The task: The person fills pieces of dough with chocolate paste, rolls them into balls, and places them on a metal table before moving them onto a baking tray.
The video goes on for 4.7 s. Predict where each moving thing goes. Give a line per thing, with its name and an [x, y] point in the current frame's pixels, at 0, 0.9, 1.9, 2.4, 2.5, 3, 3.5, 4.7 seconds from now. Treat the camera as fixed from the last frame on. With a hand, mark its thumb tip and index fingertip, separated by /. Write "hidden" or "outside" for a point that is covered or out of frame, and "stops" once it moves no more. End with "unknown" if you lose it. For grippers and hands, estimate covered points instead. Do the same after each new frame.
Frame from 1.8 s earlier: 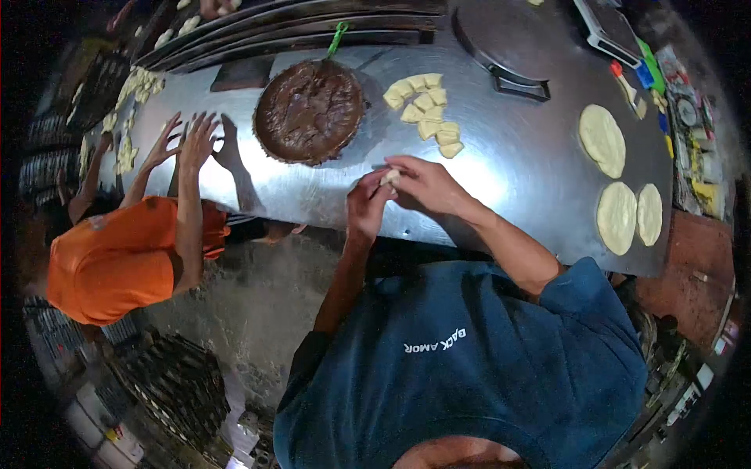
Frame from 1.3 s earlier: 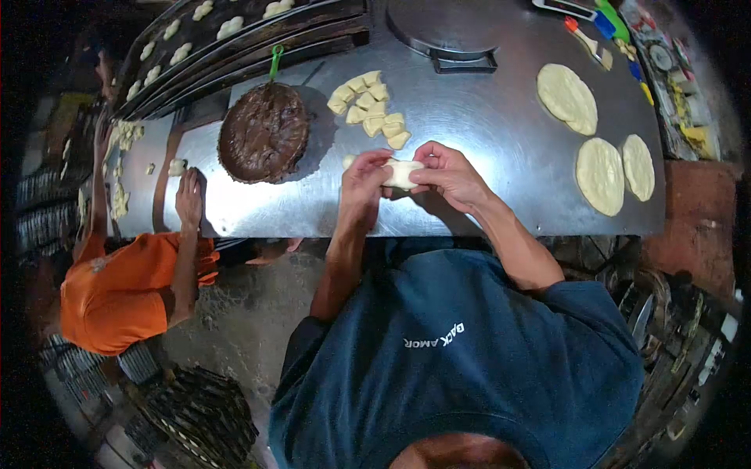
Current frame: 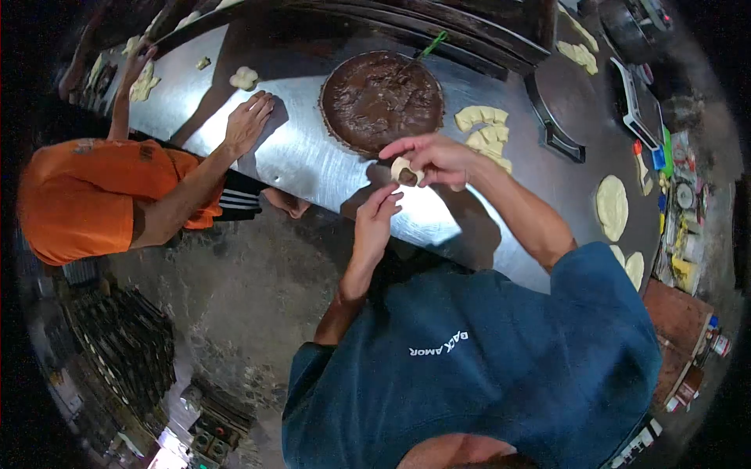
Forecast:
dough piece: [406, 172] [494, 234] hidden hidden [528, 236] [472, 186] stops
dough piece: [504, 185] [504, 185] [502, 245] [382, 204] [376, 205] [482, 211] [509, 218] [427, 154]
dough piece: [504, 174] [504, 174] [494, 251] [426, 217] stops
left hand: [391, 198]/[395, 187] [505, 236]/[505, 224] [493, 246]/[490, 235] [391, 205]/[383, 194] [382, 203]/[372, 196] [478, 213]/[475, 200] [501, 227]/[500, 211] [365, 219]/[365, 207]
right hand: [414, 171]/[387, 158] [520, 238]/[521, 231] [543, 228]/[543, 225] [532, 249]/[535, 242] [530, 240]/[537, 226] [487, 215]/[485, 198] [519, 221]/[515, 198] [433, 162]/[416, 148]

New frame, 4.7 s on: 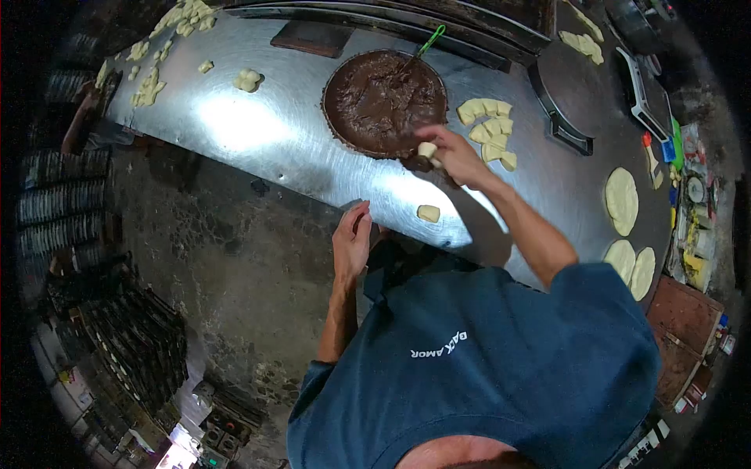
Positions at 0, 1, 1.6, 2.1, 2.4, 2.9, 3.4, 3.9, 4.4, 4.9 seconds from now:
dough piece: [427, 150] [432, 170] [491, 191] [483, 213] [445, 176] [489, 211] [534, 230] [533, 233] [532, 236] [463, 174]
dough piece: [428, 213] [428, 213] [428, 213] [428, 213] [428, 213] [428, 213] [430, 214] [440, 220] [403, 216] [436, 207]
left hand: [367, 215]/[367, 204] [408, 183]/[416, 177] [472, 203]/[475, 190] [480, 219]/[483, 206] [438, 177]/[442, 163] [495, 216]/[497, 203] [441, 216]/[433, 201] [452, 221]/[446, 216] [414, 211]/[407, 201] [441, 205]/[440, 198]
right hand: [434, 158]/[417, 144] [446, 159]/[442, 141] [516, 204]/[516, 176] [493, 214]/[493, 207] [462, 186]/[463, 174] [506, 225]/[512, 218] [541, 247]/[539, 243] [530, 231]/[529, 228] [529, 235]/[531, 227] [469, 185]/[468, 169]

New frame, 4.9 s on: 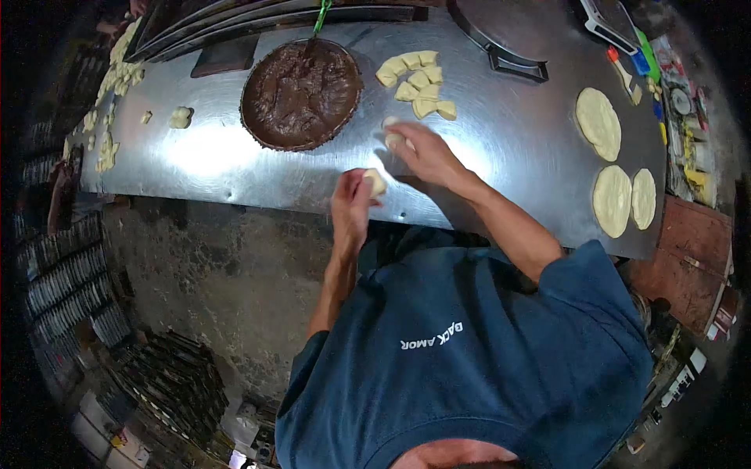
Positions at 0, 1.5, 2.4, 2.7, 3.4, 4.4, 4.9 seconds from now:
dough piece: [393, 140] hidden [391, 124] stops
dough piece: [373, 182] [331, 128] [404, 165] [387, 179] [388, 162] hidden hidden
dough piece: [446, 109] [446, 109] [446, 109] [446, 109] [446, 109] [420, 184] [409, 183]
left hand: [369, 179]/[369, 172] [299, 163]/[296, 153] [398, 186]/[393, 178] [380, 186]/[373, 175] [379, 160]/[386, 148] [431, 184]/[426, 178] [393, 120]/[388, 103]
right hand: [395, 149]/[391, 133] [321, 122]/[297, 124] [427, 177]/[414, 151] [411, 188]/[401, 172] [399, 162]/[401, 151] [501, 163]/[499, 161] [497, 184]/[498, 173]

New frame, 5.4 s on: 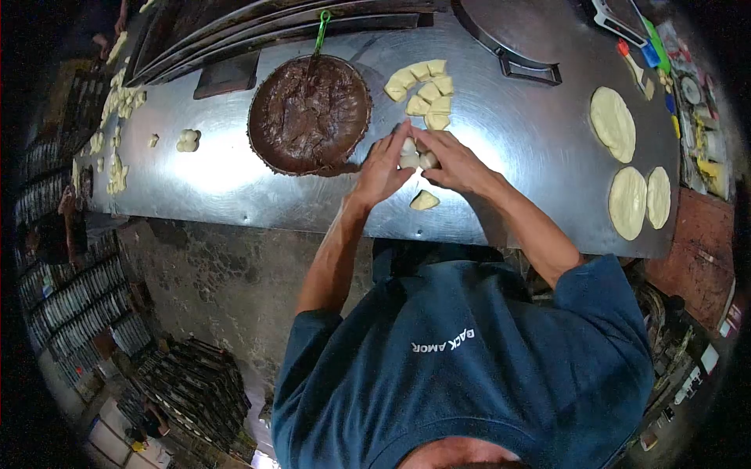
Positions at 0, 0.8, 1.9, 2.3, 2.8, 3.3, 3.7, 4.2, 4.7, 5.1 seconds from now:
small dough ball: [408, 161] hidden hidden outside stops
dough piece: [427, 161] hidden hidden outside stops
dough piece: [408, 145] hidden hidden outside hidden hidden hidden hidden hidden hidden
dough piece: [422, 145] hidden hidden outside hidden hidden hidden hidden hidden hidden
dough piece: [424, 200] [424, 200] [328, 231] [418, 154] [447, 174] [308, 152] [316, 161] [383, 193] [422, 220] [378, 189]
left hand: [411, 168]/[405, 121] [413, 198]/[404, 181] [312, 221]/[301, 206] [410, 161]/[406, 151] [439, 191]/[442, 173] [310, 191]/[305, 180] [305, 190]/[302, 178] [364, 207]/[364, 194] [410, 217]/[409, 207] [373, 193]/[375, 171]
right hand: [429, 164]/[418, 126] [465, 196]/[463, 183] outside [422, 164]/[415, 147] [461, 177]/[449, 152] [320, 147]/[293, 143] [329, 160]/[305, 154] [398, 190]/[373, 176] [436, 221]/[428, 212] [390, 199]/[385, 186]

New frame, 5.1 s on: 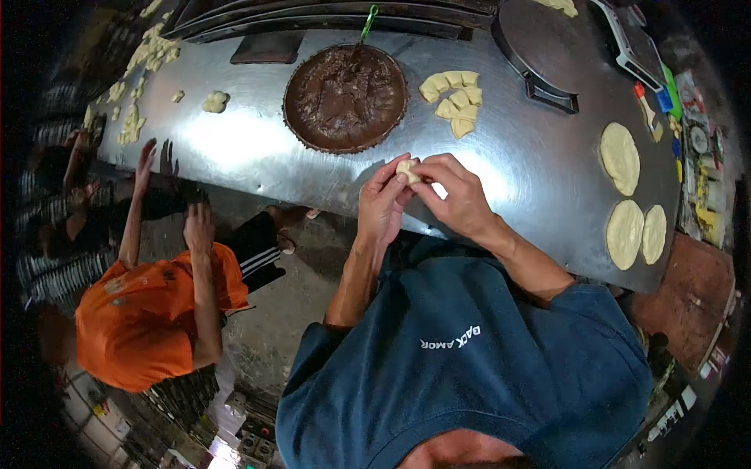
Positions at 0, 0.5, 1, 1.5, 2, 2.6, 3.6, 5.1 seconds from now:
dough piece: [408, 171] [473, 186] [495, 181] [514, 176] [530, 173] [523, 173] stops
dough piece: [462, 127] [462, 127] [473, 130] [436, 182] [442, 180] [503, 198] [362, 131] [415, 145]
left hand: [402, 174]/[406, 156] [479, 189]/[481, 174] [475, 138]/[467, 133] [441, 191]/[441, 177] [435, 181]/[435, 169] [496, 189]/[500, 178] [345, 201]/[345, 189] [408, 154]/[411, 137]
right hand: [421, 180]/[419, 167] [489, 194]/[492, 188] [527, 206]/[523, 203] [535, 196]/[533, 195] [531, 180]/[542, 161] [516, 199]/[512, 188] [374, 127]/[350, 124] [432, 149]/[430, 139]

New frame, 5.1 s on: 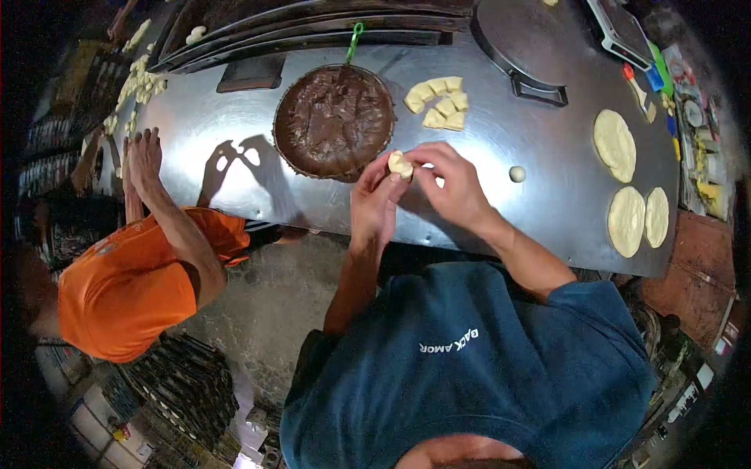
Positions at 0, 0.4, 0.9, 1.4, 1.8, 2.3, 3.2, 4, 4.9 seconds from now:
dough piece: [400, 165] [398, 175] [546, 201] [542, 189] [538, 179] [534, 166] [522, 162] stops
dough piece: [434, 118] [434, 118] [434, 118] [437, 121] [462, 192] [467, 197] [474, 187] [356, 153] [468, 193]
left hand: [395, 174]/[397, 156] [395, 176]/[400, 161] [496, 194]/[489, 180] [443, 127]/[434, 122] [458, 212]/[458, 204] [465, 204]/[460, 195] [471, 202]/[470, 183] [333, 186]/[328, 177] [460, 203]/[455, 192]
right hand: [418, 168]/[415, 158] [410, 177]/[411, 167] [541, 210]/[544, 208] [544, 214]/[545, 210] [552, 204]/[553, 204] [534, 171]/[541, 155] [490, 183]/[483, 162] [369, 156]/[346, 149] [480, 206]/[476, 181]

